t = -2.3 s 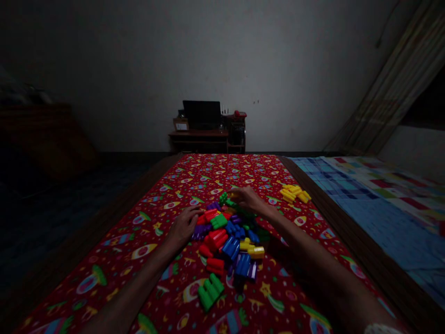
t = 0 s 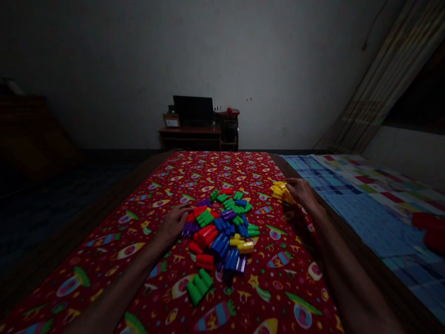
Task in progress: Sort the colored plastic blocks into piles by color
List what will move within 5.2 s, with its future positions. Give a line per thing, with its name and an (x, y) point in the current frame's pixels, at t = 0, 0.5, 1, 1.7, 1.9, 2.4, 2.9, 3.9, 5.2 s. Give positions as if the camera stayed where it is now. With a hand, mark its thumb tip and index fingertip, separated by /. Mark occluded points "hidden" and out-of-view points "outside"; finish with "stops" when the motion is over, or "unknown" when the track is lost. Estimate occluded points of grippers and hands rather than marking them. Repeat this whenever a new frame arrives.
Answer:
yellow block: (236, 241) (236, 241) (236, 241) (236, 241) (236, 241) (236, 241) (234, 225) (292, 193) hidden
yellow two-stud block: (246, 247) (246, 247) (246, 247) (246, 247) (246, 247) (246, 247) (246, 247) (246, 247) (285, 194)
right hand: (287, 185)/(282, 183) (233, 221)/(227, 223) (205, 214)/(199, 211) (281, 181)/(280, 180) (284, 181)/(284, 181) (243, 237)/(241, 236) (238, 232)/(240, 229) (292, 183)/(290, 187) (287, 191)/(287, 185)

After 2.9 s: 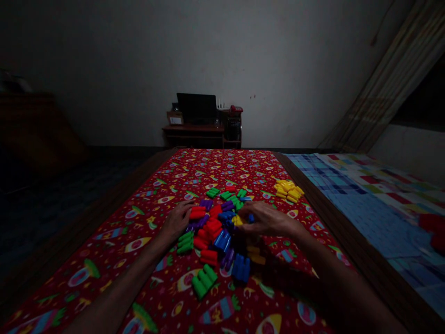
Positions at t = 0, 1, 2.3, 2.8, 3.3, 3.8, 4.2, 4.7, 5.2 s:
yellow block: (238, 222) (296, 191) hidden hidden hidden hidden hidden hidden hidden
yellow two-stud block: (256, 255) (256, 255) (289, 192) hidden hidden hidden hidden hidden hidden
right hand: (242, 229)/(244, 227) (296, 182)/(294, 185) (291, 190)/(290, 184) (288, 199)/(287, 200) (294, 205)/(293, 205) (308, 198)/(304, 196) (248, 192)/(243, 189) (224, 204)/(218, 199) (242, 194)/(236, 188)

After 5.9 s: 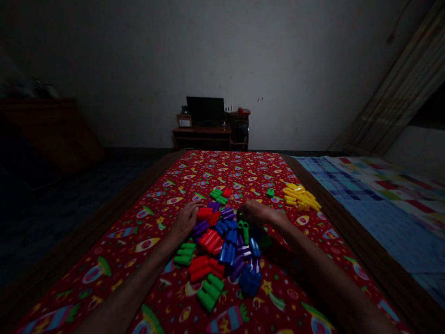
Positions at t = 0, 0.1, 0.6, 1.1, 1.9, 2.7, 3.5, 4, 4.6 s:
green two-stud block: (216, 194) (216, 194) (216, 194) (216, 194) (216, 194) (216, 194) (254, 189) hidden hidden
green block: (243, 225) (244, 224) (247, 214) (257, 193) (262, 195) hidden hidden hidden hidden
green block: (246, 235) (246, 235) (246, 235) (246, 235) (246, 235) (246, 235) (246, 235) (256, 207) (266, 182)
right hand: (247, 217)/(238, 220) (247, 214)/(240, 216) (258, 195)/(253, 191) (257, 200)/(252, 189) (229, 198)/(228, 196) (240, 187)/(238, 188) (258, 188)/(255, 188) (238, 227)/(242, 225) (268, 184)/(264, 180)

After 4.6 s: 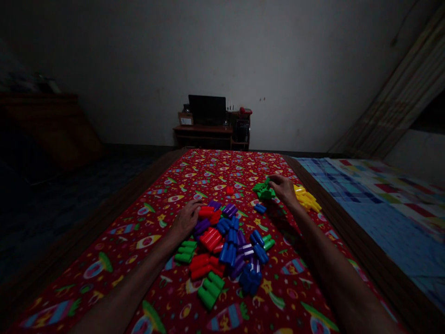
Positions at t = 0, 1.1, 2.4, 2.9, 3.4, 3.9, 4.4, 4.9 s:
green three-stud block: (186, 251) (186, 251) (186, 251) (186, 251) (186, 251) (179, 257) (237, 186) (263, 188)
green block: (268, 242) (268, 242) (268, 242) (274, 209) (270, 204) (267, 200) hidden hidden
left hand: (199, 208)/(205, 207) (199, 208)/(206, 207) (199, 210)/(205, 208) (199, 209)/(205, 208) (200, 210)/(206, 208) (190, 205)/(196, 199) stops
right hand: (270, 184)/(265, 180) (231, 222)/(225, 215) (263, 200)/(261, 203) (274, 216)/(267, 208) (247, 204)/(241, 200) (186, 271)/(181, 254) (242, 194)/(237, 189) (273, 191)/(265, 184)

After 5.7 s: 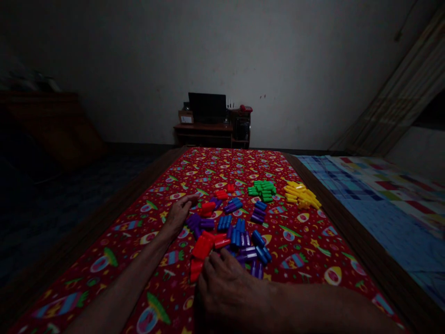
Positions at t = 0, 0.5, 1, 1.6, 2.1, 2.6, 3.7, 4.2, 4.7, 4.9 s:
green three-stud block: (244, 222) (258, 193) (267, 192) hidden hidden hidden hidden hidden hidden hidden
red three-stud block: (196, 270) (199, 284) (199, 284) (199, 284) (199, 284) (200, 284) (189, 255) hidden hidden hidden
blue block: (242, 309) (242, 309) (242, 309) (242, 309) (242, 309) (242, 309) (214, 255) hidden hidden hidden
red block: (207, 207) (207, 207) (207, 207) (207, 207) (218, 207) hidden hidden hidden hidden hidden
blue two-stud block: hidden hidden hidden hidden hidden hidden hidden (235, 230) (291, 224) (317, 223)
left hand: (194, 203)/(198, 198) (195, 202)/(199, 198) (196, 203)/(199, 199) (195, 202)/(200, 197) (236, 188)/(237, 191) (218, 244)/(229, 227) (191, 223)/(197, 209) (226, 226)/(236, 216) (232, 225)/(231, 222) (239, 225)/(235, 224)
right hand: (206, 304)/(206, 292) (255, 197)/(248, 195) (281, 192)/(274, 189) (261, 199)/(256, 196) (246, 217)/(245, 203) (260, 247)/(255, 224) (224, 250)/(219, 230) (237, 229)/(232, 217) (287, 221)/(282, 220) (312, 219)/(307, 217)

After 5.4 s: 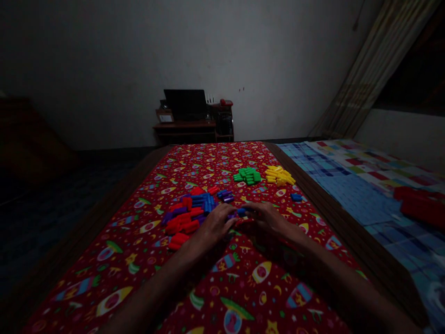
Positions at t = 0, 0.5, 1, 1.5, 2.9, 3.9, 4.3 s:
blue block: (241, 212) (271, 204) (296, 198) (296, 198) hidden hidden hidden
blue block: hidden hidden hidden hidden hidden (285, 198) (298, 200)
left hand: (236, 218)/(238, 211) (215, 205)/(216, 197) (212, 208)/(216, 196) (222, 212)/(224, 199) (211, 213)/(210, 211) (211, 198)/(214, 195) (206, 203)/(206, 199)
right hand: (247, 214)/(239, 208) (288, 193)/(288, 192) (263, 203)/(257, 205) (253, 215)/(252, 219) (295, 192)/(293, 190) (286, 200)/(289, 205) (301, 196)/(298, 195)

